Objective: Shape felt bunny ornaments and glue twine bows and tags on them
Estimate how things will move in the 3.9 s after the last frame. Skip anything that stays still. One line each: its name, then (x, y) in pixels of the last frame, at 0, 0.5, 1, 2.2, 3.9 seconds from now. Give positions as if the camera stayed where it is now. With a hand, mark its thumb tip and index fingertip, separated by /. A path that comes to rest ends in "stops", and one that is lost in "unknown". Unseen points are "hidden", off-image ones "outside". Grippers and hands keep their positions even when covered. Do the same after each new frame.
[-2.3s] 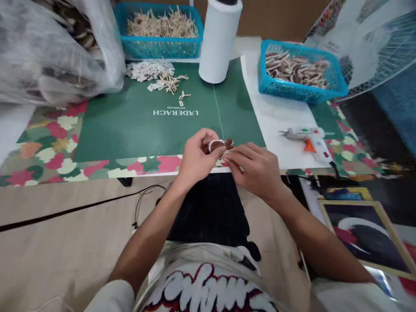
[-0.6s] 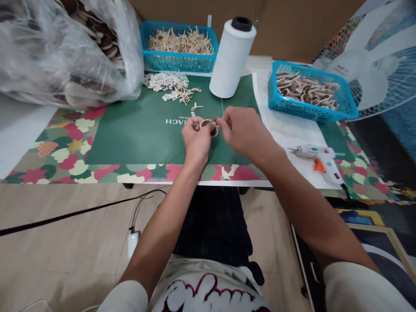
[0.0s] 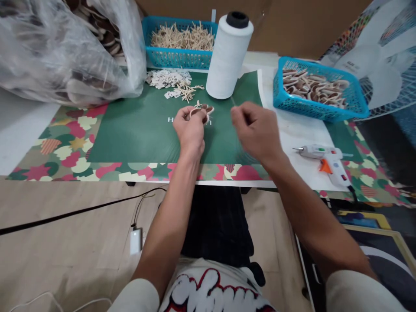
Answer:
brown felt bunny: (201, 113) (215, 171) (214, 179) (224, 179) (219, 189)
left hand: (205, 113)/(196, 114) (218, 166)/(201, 168) (233, 177)/(209, 174) (231, 183)/(229, 171) (221, 180)/(220, 178)
right hand: (233, 109)/(231, 121) (231, 181)/(219, 182) (227, 175)/(224, 178) (233, 176)/(226, 173) (241, 183)/(231, 174)

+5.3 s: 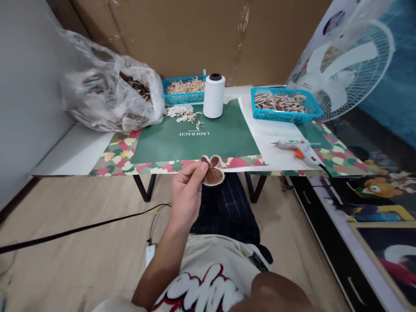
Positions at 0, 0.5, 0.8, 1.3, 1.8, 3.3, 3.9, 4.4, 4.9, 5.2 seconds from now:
brown felt bunny: (212, 172) (209, 175) (212, 176) (214, 176) (216, 177) (143, 151) (138, 155) (139, 156) (136, 154) (137, 152)
bunch of brown and white felt bunnies: hidden hidden hidden hidden hidden hidden hidden (130, 91) (133, 87) (156, 109)
left hand: (206, 164)/(207, 164) (208, 167)/(209, 169) (210, 167)/(212, 170) (208, 167)/(216, 176) (212, 179)/(209, 171) (131, 140)/(133, 141) (135, 148)/(137, 144) stops

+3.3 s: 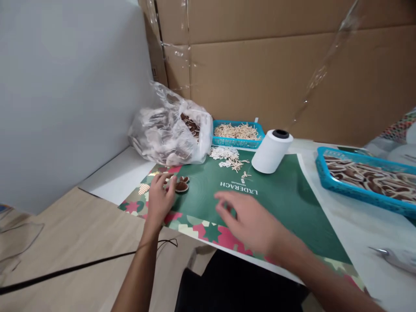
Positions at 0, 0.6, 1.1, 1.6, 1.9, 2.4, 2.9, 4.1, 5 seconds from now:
brown felt bunny: (181, 185) (176, 187) (176, 187) (174, 185) (175, 183) (175, 179) stops
brown felt bunny: hidden hidden hidden hidden hidden hidden (204, 182) (248, 219) (249, 220)
bunch of brown and white felt bunnies: hidden hidden (188, 125) (192, 123) (208, 146) (204, 173) (206, 171) stops
left hand: (178, 178)/(178, 177) (177, 184)/(180, 180) (177, 183)/(179, 182) (177, 183)/(179, 183) (178, 183)/(180, 182) (197, 177)/(201, 175) (208, 185)/(201, 173) (252, 228)/(254, 220) (254, 228)/(253, 222)

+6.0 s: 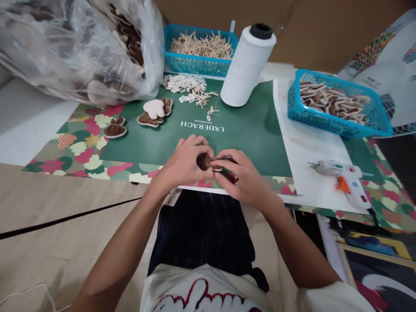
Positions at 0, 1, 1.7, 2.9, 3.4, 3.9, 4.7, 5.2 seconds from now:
brown felt bunny: (205, 162) (204, 161) (206, 160) (224, 123) (242, 110) (260, 93) (233, 137) (234, 145)
white thread strand: hidden hidden hidden (262, 100) (263, 126) (325, 104) (242, 149) (243, 122)
left hand: (212, 171)/(212, 163) (209, 171)/(212, 159) (209, 168)/(207, 166) (223, 134)/(225, 127) (243, 121)/(240, 116) (262, 103)/(259, 98) (238, 145)/(234, 141) (240, 154)/(238, 150)
right hand: (217, 173)/(210, 166) (218, 168)/(209, 164) (232, 155)/(225, 153) (275, 128)/(255, 125) (266, 139)/(261, 152) (332, 122)/(305, 148) (241, 172)/(235, 179) (250, 163)/(245, 171)

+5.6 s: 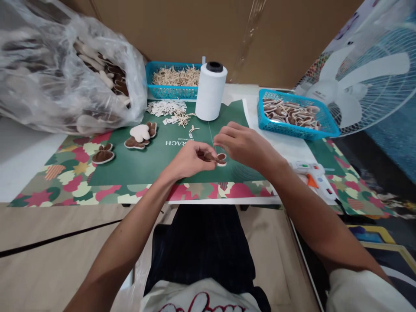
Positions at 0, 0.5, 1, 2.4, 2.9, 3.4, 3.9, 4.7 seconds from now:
brown felt bunny: (213, 158) (208, 151) (207, 149) (211, 148) (210, 145) (212, 152) (209, 144) (207, 142)
white thread strand: (211, 135) (209, 134) (208, 131) (210, 132) (210, 130) (211, 134) (209, 131) (205, 129)
left hand: (217, 167)/(216, 161) (215, 155)/(212, 150) (216, 156)/(213, 149) (216, 151)/(212, 145) (216, 148)/(211, 142) (218, 154)/(215, 148) (214, 147)/(210, 143) (212, 141)/(207, 138)
right hand: (221, 142)/(217, 149) (218, 166)/(216, 173) (217, 139)/(215, 147) (217, 157)/(219, 164) (221, 148)/(220, 152) (220, 147)/(222, 155) (218, 155)/(219, 160) (208, 150)/(207, 155)

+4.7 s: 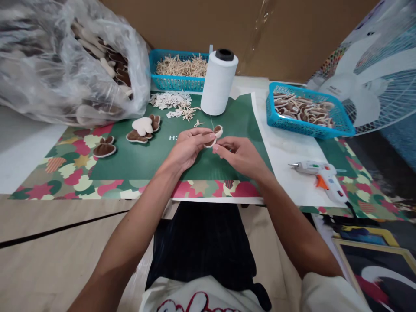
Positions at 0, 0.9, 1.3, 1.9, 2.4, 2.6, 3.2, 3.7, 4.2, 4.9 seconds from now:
left hand: (219, 136)/(213, 133) (220, 138)/(215, 136) (219, 141)/(213, 139) (226, 148)/(215, 142) (219, 148)/(214, 144) (218, 147)/(214, 143) (219, 146)/(215, 141) (226, 149)/(216, 143) (221, 147)/(217, 144) (211, 128)/(205, 129)
right hand: (214, 146)/(213, 151) (225, 144)/(223, 137) (219, 140)/(217, 140) (222, 140)/(221, 145) (218, 140)/(218, 144) (218, 133)/(218, 138) (222, 141)/(222, 144) (220, 139)/(219, 140) (214, 119)/(218, 131) (210, 114)/(211, 121)

